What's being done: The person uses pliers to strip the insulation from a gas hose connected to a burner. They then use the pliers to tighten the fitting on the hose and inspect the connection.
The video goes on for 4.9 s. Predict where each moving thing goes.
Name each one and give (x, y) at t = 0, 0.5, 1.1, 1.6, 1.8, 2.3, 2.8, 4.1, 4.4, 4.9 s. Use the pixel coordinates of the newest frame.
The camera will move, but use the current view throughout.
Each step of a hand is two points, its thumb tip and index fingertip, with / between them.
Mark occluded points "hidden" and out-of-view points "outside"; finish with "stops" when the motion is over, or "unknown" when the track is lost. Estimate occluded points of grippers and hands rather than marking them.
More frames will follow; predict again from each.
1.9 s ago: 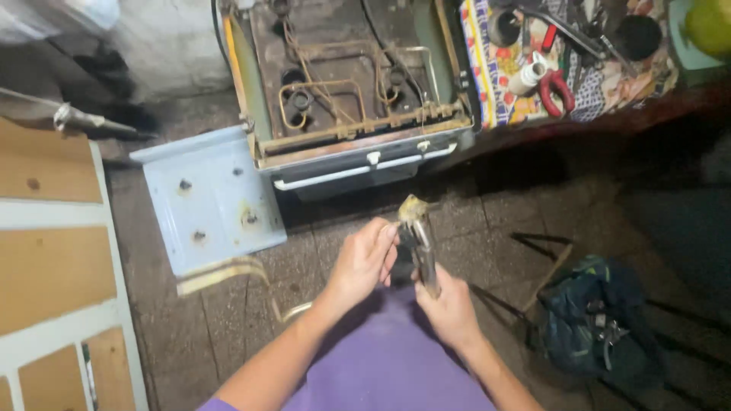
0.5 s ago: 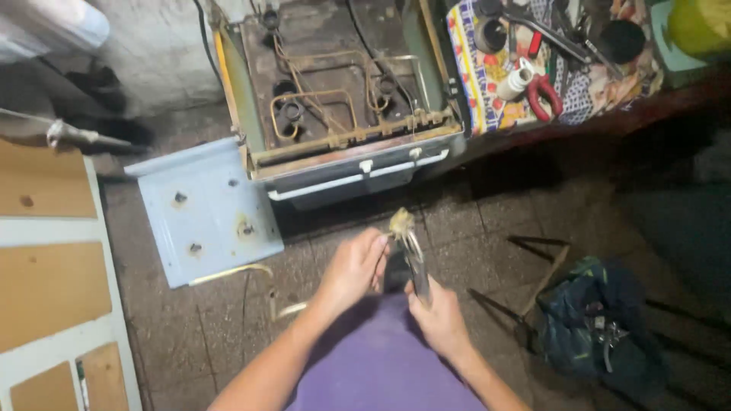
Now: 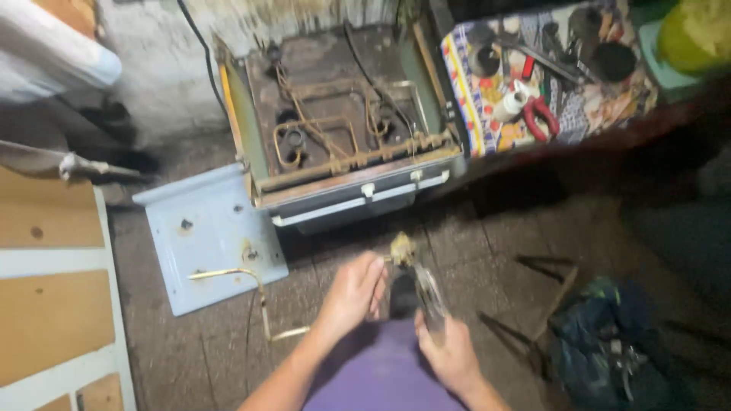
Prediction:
bent copper gas pipe with burner cup: (271, 338) (270, 325) (278, 341) (249, 321) (242, 309) (229, 320) (206, 326) (365, 331) (354, 339) (345, 348)
silver locking pliers: (429, 299) (433, 312) (415, 284) (431, 299) (430, 305) (431, 309) (501, 355) (504, 243) stops
left hand: (382, 256)/(381, 282) (379, 244)/(381, 266) (383, 253)/(381, 267) (389, 280)/(375, 284) (388, 281)/(378, 278) (391, 294)/(374, 292) (384, 370)/(374, 357) (463, 287)/(453, 296) (460, 292)/(451, 307) (458, 290)/(453, 305)
right hand: (421, 316)/(417, 318) (412, 310)/(415, 315) (410, 298)/(418, 312) (422, 332)/(428, 321) (428, 329)/(426, 326) (425, 339)/(431, 347) (462, 359)/(457, 354) (486, 258)/(468, 250) (484, 259)/(467, 249) (487, 246)/(471, 241)

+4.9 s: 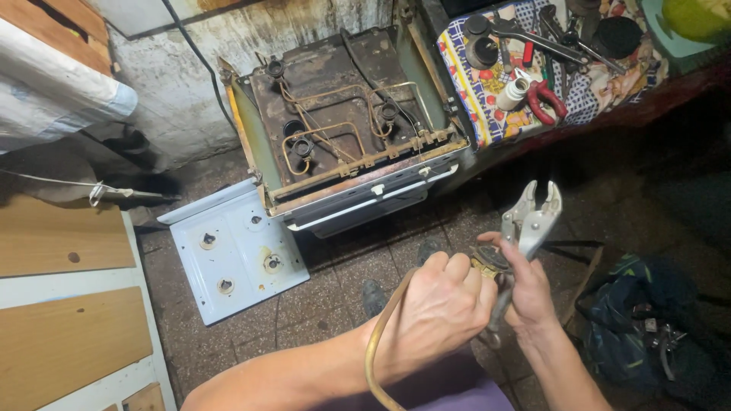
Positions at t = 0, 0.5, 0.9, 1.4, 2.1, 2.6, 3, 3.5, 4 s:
bent copper gas pipe with burner cup: (371, 354) (377, 364) (375, 367) (375, 364) (368, 370) (280, 317) (275, 329) (275, 343) (277, 350)
silver locking pliers: (523, 234) (446, 216) (448, 213) (448, 211) (471, 193) (480, 292) (438, 292) (438, 301) (439, 298)
left hand: (476, 285)/(472, 300) (481, 296)/(474, 314) (477, 295)/(471, 314) (477, 291)/(471, 312) (470, 294)/(464, 312) (397, 262)/(400, 269) (383, 261)/(390, 275) (394, 271)/(391, 272) (398, 271)/(390, 277)
right hand: (504, 240)/(487, 237) (478, 232)/(455, 211) (479, 235)/(457, 217) (471, 235)/(453, 219) (462, 214)/(470, 208) (460, 316)/(451, 302) (434, 326)/(430, 319) (433, 332)/(424, 322) (436, 327)/(453, 334)

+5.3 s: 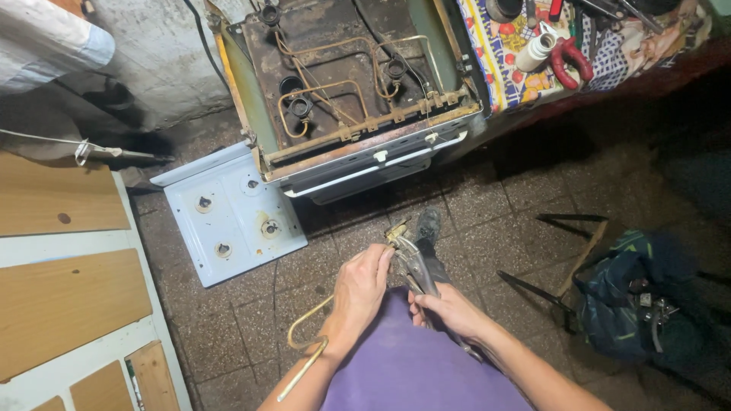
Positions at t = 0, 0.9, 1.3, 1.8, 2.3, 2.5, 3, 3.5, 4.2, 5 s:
bent copper gas pipe with burner cup: (291, 337) (375, 220) (431, 136) (445, 142) (408, 130) (407, 195) (348, 295) (322, 269) (361, 201) (413, 189)
silver locking pliers: (419, 277) (466, 224) (501, 196) (501, 191) (491, 185) (491, 206) (455, 248) (452, 251) (445, 235) (406, 140)
left hand: (390, 253)/(386, 262) (426, 269)/(413, 259) (476, 297)/(469, 308) (467, 289)/(451, 300) (457, 281)/(433, 290) (431, 249)/(419, 231) (478, 258)/(489, 262) (469, 277)/(471, 289) (467, 251)/(470, 255) (410, 136)/(420, 162)
right hand: (415, 299)/(411, 303) (437, 253)/(436, 256) (464, 209)/(462, 206) (463, 204)/(460, 199) (455, 202)/(453, 196) (454, 232)/(450, 225) (442, 285)/(418, 276) (419, 311)/(408, 311) (421, 276)/(418, 256) outside

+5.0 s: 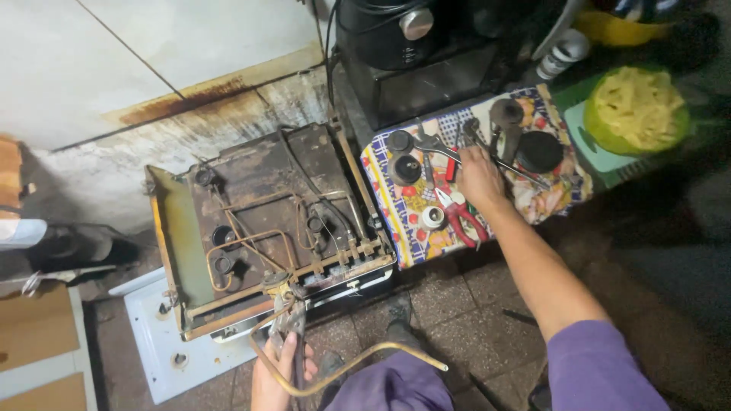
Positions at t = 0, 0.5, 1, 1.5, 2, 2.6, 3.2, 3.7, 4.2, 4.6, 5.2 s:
bent copper gas pipe with burner cup: (291, 389) (301, 323) (267, 410) outside outside outside outside outside outside stops
silver locking pliers: (291, 331) (313, 314) (280, 370) outside outside outside outside outside outside stops
dark adjustable wrench: (445, 150) (458, 151) (346, 363) outside outside outside outside outside outside outside outside
left hand: (293, 330)/(307, 351) (315, 309)/(322, 316) (283, 373)/(283, 371) outside outside outside outside outside outside outside outside
right hand: (463, 170)/(461, 156) (469, 172)/(469, 155) (341, 361)/(343, 360) outside (294, 406)/(296, 405) outside outside outside outside outside/(307, 404) outside

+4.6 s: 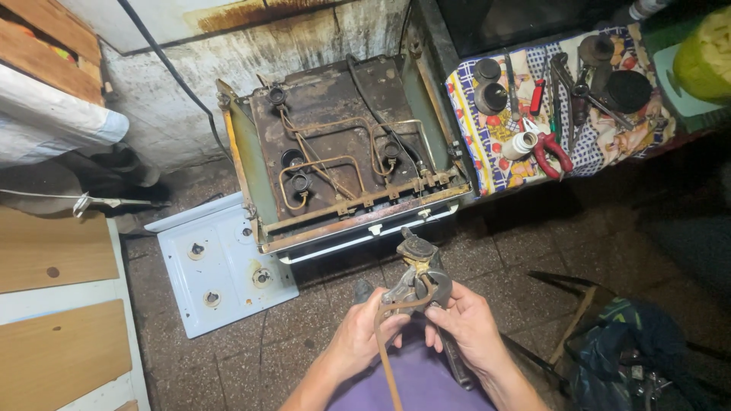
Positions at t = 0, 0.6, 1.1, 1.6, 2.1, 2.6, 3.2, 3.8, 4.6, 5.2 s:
bent copper gas pipe with burner cup: (379, 320) (383, 320) (384, 317) (378, 317) (375, 352) (369, 377) (384, 368) (373, 322) (386, 329) (322, 348)
silver locking pliers: (399, 297) (402, 298) (400, 297) (396, 300) (397, 328) (395, 342) (404, 341) (398, 326) (397, 321) (358, 352)
dark adjustable wrench: (443, 323) (445, 322) (448, 329) (443, 324) (440, 333) (443, 346) (451, 344) (444, 318) (451, 343) (404, 339)
left hand: (405, 318)/(401, 309) (410, 319)/(402, 314) (407, 319)/(402, 310) (407, 326)/(403, 313) (408, 346)/(398, 349) (409, 365)/(398, 364) (413, 371)/(398, 359) (409, 341)/(411, 329) (409, 330)/(417, 312) (377, 364)/(381, 369)
right hand: (427, 310)/(422, 293) (430, 309)/(430, 300) (432, 309)/(420, 303) (426, 311)/(424, 309) (431, 335)/(436, 359) (431, 350)/(442, 372) (441, 353)/(451, 374) (437, 320)/(436, 343) (434, 309)/(432, 330) (393, 337)/(407, 360)

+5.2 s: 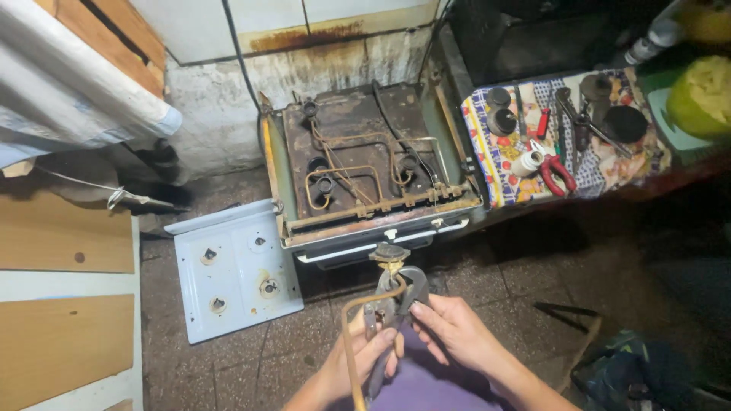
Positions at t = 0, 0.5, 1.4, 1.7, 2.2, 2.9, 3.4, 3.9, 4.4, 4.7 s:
bent copper gas pipe with burner cup: (345, 314) (361, 348) (361, 378) (357, 385) (378, 395) (386, 358) (481, 302) (528, 284) (507, 285) (511, 301)
silver locking pliers: (378, 320) (382, 324) (387, 339) (384, 346) (384, 357) (391, 319) (443, 279) (468, 244) (442, 259) (439, 288)
dark adjustable wrench: (420, 311) (427, 330) (447, 359) (447, 362) (466, 366) (464, 317) (500, 285) (515, 299) (514, 341) (520, 328)
left hand: (396, 330)/(398, 338) (379, 327)/(398, 346) (408, 374)/(429, 341) (407, 386)/(435, 355) (414, 391)/(400, 389) (418, 362)/(407, 351) (466, 302)/(448, 320) (486, 252)/(475, 266) (453, 266)/(437, 254) (456, 289)/(430, 267)
right hand: (411, 306)/(423, 331) (425, 340)/(420, 352) (453, 368)/(454, 384) (451, 375)/(465, 388) (469, 384)/(472, 385) (465, 340)/(480, 351) (503, 296)/(507, 319) (512, 293)/(526, 323) (534, 372)/(531, 382) (543, 365)/(528, 361)

